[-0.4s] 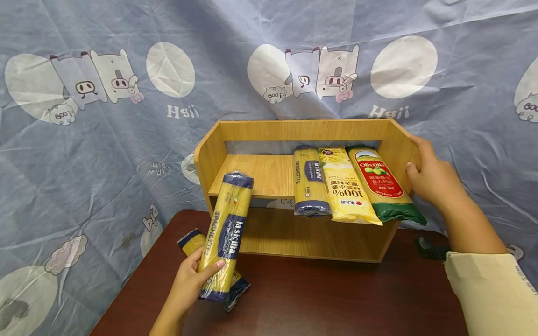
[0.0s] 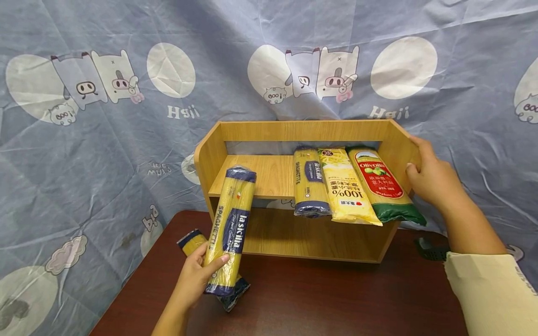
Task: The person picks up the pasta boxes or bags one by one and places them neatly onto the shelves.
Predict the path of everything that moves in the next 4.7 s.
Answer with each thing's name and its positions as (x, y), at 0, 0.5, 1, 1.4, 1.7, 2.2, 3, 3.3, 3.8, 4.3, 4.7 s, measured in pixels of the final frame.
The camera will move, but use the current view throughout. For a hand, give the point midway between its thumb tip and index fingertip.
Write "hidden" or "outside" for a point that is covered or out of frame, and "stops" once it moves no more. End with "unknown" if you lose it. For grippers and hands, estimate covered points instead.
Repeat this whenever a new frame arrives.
blue and yellow spaghetti bag: (230, 231) (234, 232) (237, 230) (238, 226) (240, 222) (245, 213) (249, 205) stops
left hand: (232, 250) (237, 250) (238, 248) (238, 242) (240, 236) (245, 226) (247, 213) (248, 210) (239, 215) (238, 227) (240, 225)

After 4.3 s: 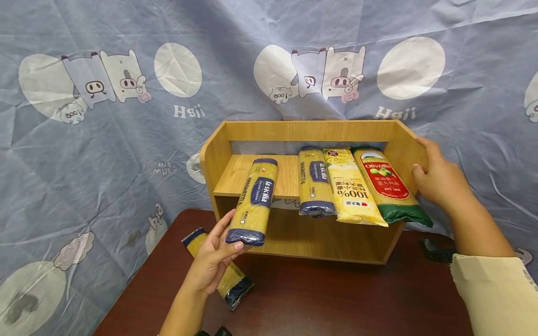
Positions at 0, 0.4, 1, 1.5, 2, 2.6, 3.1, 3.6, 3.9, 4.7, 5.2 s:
blue and yellow spaghetti bag: (256, 201) (257, 200) (263, 195) (270, 191) (277, 187) (283, 182) stops
dark navy and yellow spaghetti bag: (227, 276) (227, 276) (227, 276) (227, 276) (227, 276) (227, 276) (227, 276) (227, 276) (227, 276) (227, 276) (214, 263)
left hand: (243, 226) (245, 224) (252, 219) (262, 212) (272, 205) (280, 199) (281, 197) (277, 204) (267, 214) (253, 251) (238, 268)

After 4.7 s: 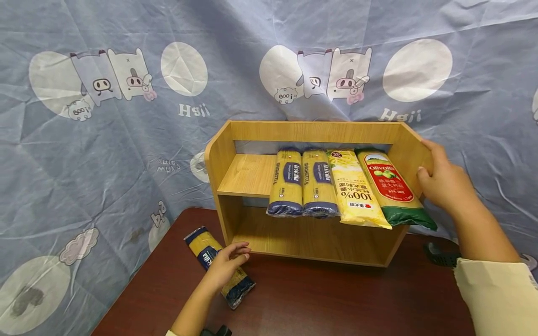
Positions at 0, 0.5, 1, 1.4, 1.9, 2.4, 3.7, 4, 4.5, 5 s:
dark navy and yellow spaghetti bag: (214, 259) (217, 261) (218, 261) (215, 260) (207, 263) (195, 264) stops
left hand: (255, 250) (240, 267) (239, 272) (232, 272) (219, 273) (206, 277) (191, 283) (190, 278) (195, 280) (199, 278)

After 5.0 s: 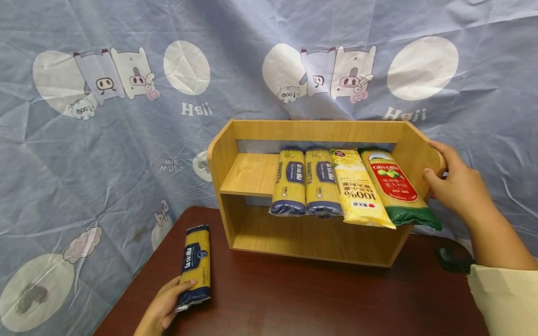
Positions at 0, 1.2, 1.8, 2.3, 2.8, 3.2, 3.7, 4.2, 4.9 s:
dark navy and yellow spaghetti bag: (196, 263) (199, 259) (198, 252) (197, 248) (198, 244) (198, 243) (200, 240) (206, 235) (222, 234)
left hand: (202, 277) (203, 274) (202, 271) (202, 269) (202, 269) (202, 268) (203, 266) (208, 262) (222, 259)

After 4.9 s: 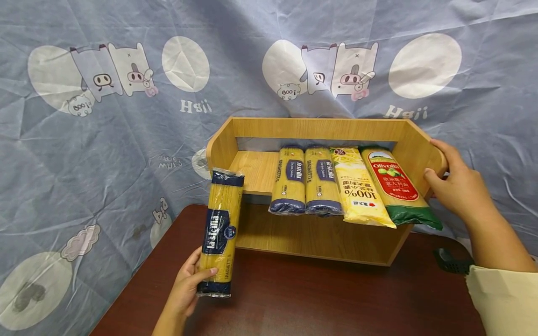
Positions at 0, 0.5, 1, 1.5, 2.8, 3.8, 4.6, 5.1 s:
dark navy and yellow spaghetti bag: (221, 232) (226, 230) (231, 228) (236, 226) (242, 212) (251, 198) (253, 194) (253, 194)
left hand: (221, 257) (226, 254) (231, 252) (234, 247) (235, 228) (240, 210) (236, 209) (238, 222)

